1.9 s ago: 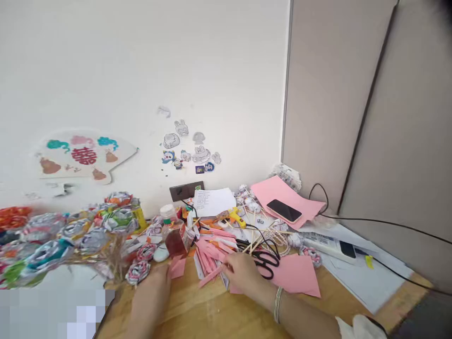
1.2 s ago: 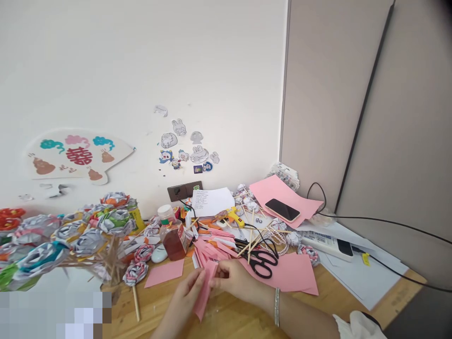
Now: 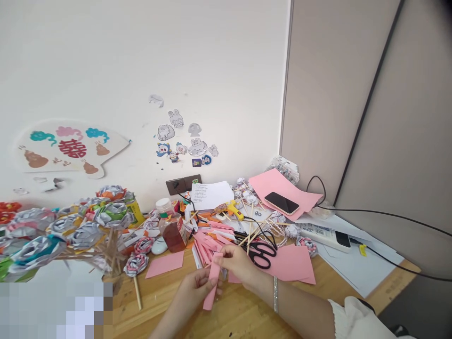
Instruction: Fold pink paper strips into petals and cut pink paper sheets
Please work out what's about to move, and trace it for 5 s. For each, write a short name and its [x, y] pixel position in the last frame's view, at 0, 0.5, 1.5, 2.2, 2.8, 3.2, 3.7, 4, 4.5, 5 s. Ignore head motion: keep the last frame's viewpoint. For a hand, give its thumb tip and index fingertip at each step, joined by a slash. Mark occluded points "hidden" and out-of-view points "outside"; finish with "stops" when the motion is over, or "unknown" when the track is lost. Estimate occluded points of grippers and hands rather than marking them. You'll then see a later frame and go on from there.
folded pink paper strip: [213, 281] [213, 281] [215, 275] [208, 290] [204, 293] [205, 286] [207, 267] [209, 263] [213, 287] [212, 279]
left hand: [221, 277]/[221, 281] [220, 277]/[221, 283] [225, 294]/[219, 291] [219, 277]/[217, 286] [216, 274]/[214, 287] [219, 282]/[211, 290] [214, 274]/[204, 286] [211, 270]/[206, 285] [214, 270]/[215, 290] [214, 269]/[214, 284]
right hand: [213, 259]/[222, 262] [214, 258]/[223, 262] [216, 257]/[225, 261] [212, 266]/[219, 269] [212, 271]/[220, 276] [215, 264]/[226, 270] [233, 230]/[230, 237] [219, 245]/[217, 257] [212, 261]/[213, 267] [211, 261]/[208, 263]

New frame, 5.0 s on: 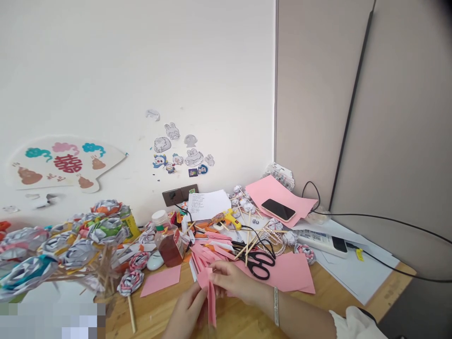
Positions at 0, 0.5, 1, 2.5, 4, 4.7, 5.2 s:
folded pink paper strip: [210, 295] [210, 298] [207, 305] [214, 304] [202, 315] [211, 310] [212, 312]
left hand: [211, 283]/[213, 300] [210, 281]/[208, 303] [211, 283]/[214, 298] [211, 282]/[214, 289] [205, 278]/[203, 287] stops
right hand: [209, 275]/[206, 277] [214, 264]/[213, 287] [209, 278]/[209, 289] [215, 278]/[213, 280] [206, 281]/[204, 289] [207, 281]/[206, 284] [207, 280]/[209, 285]

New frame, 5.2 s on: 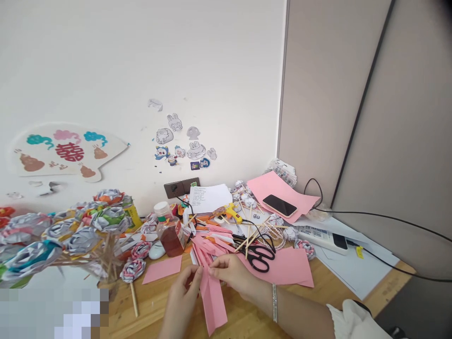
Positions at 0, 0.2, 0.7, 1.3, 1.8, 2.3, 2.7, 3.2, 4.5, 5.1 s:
folded pink paper strip: [213, 300] [213, 301] [218, 305] [213, 295] [212, 283] [207, 252] [206, 253] [206, 253] [209, 258] [204, 257]
left hand: [205, 269]/[205, 277] [205, 269]/[205, 279] [208, 271]/[208, 279] [203, 267]/[202, 276] [210, 280]/[205, 298] [204, 268]/[203, 284] [206, 267]/[204, 285] [211, 270]/[208, 286] [213, 274]/[209, 290] [212, 274]/[205, 289]
right hand: [208, 271]/[209, 275] [208, 272]/[210, 275] [208, 277]/[210, 282] [210, 273]/[210, 276] [212, 274]/[211, 277] [210, 277]/[203, 275] [207, 274]/[206, 273] [211, 268]/[210, 268] [213, 276]/[211, 269] [215, 266]/[212, 257]

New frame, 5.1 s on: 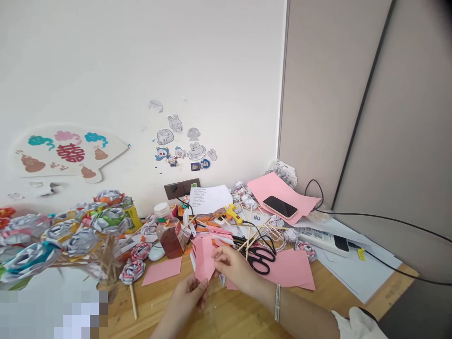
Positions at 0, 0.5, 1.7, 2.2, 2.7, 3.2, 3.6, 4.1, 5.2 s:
folded pink paper strip: [204, 259] [207, 262] [204, 293] [206, 298] [210, 299] [209, 299] [211, 303] [206, 296] [214, 290]
left hand: [212, 276]/[205, 292] [211, 276]/[208, 293] [210, 273]/[209, 284] [211, 276]/[211, 285] [216, 281]/[216, 290] [214, 281]/[213, 290] [216, 283]/[217, 293] [209, 277]/[208, 288] [212, 282]/[208, 295]
right hand: [215, 268]/[212, 259] [214, 277]/[213, 266] [212, 262]/[214, 269] [209, 274]/[210, 276] [208, 276]/[212, 275] [209, 275]/[209, 274] [208, 280]/[210, 277] [210, 278]/[212, 281] [211, 278]/[208, 280]

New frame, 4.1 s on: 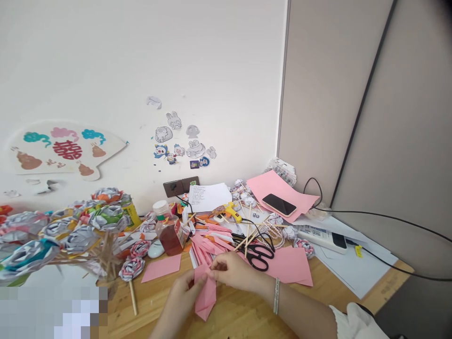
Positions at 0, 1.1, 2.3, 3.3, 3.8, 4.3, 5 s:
folded pink paper strip: [206, 292] [213, 287] [204, 255] [201, 258] stops
right hand: [209, 275]/[211, 277] [210, 275]/[207, 277] [205, 275]/[205, 276] [210, 269]/[208, 267] stops

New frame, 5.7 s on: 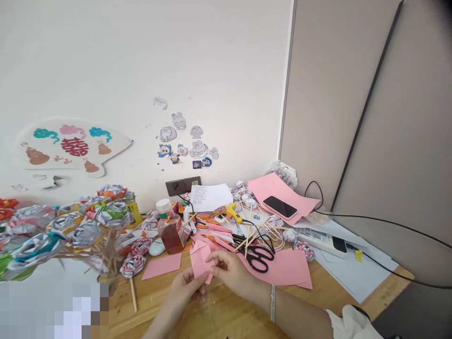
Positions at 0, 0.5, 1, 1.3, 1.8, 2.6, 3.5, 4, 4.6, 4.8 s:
folded pink paper strip: [202, 261] [200, 260] [202, 262] [204, 265] [203, 265] [206, 265] [207, 269] [207, 270] [207, 273] [209, 274]
left hand: [211, 271]/[204, 281] [208, 267]/[201, 282] [194, 257]/[197, 257] [196, 259]/[194, 262] [195, 262]/[196, 258] [196, 264]/[199, 258] [201, 265]/[200, 265] [202, 265]/[202, 265] [206, 268]/[204, 271] [209, 269]/[208, 273]
right hand: [211, 268]/[206, 263] [206, 278]/[206, 253] [215, 276]/[208, 248] [214, 263]/[214, 255] [216, 258]/[214, 255] [216, 258]/[213, 256] [216, 258]/[210, 257] [213, 261]/[210, 262] [211, 267]/[210, 266] [209, 269]/[210, 271]

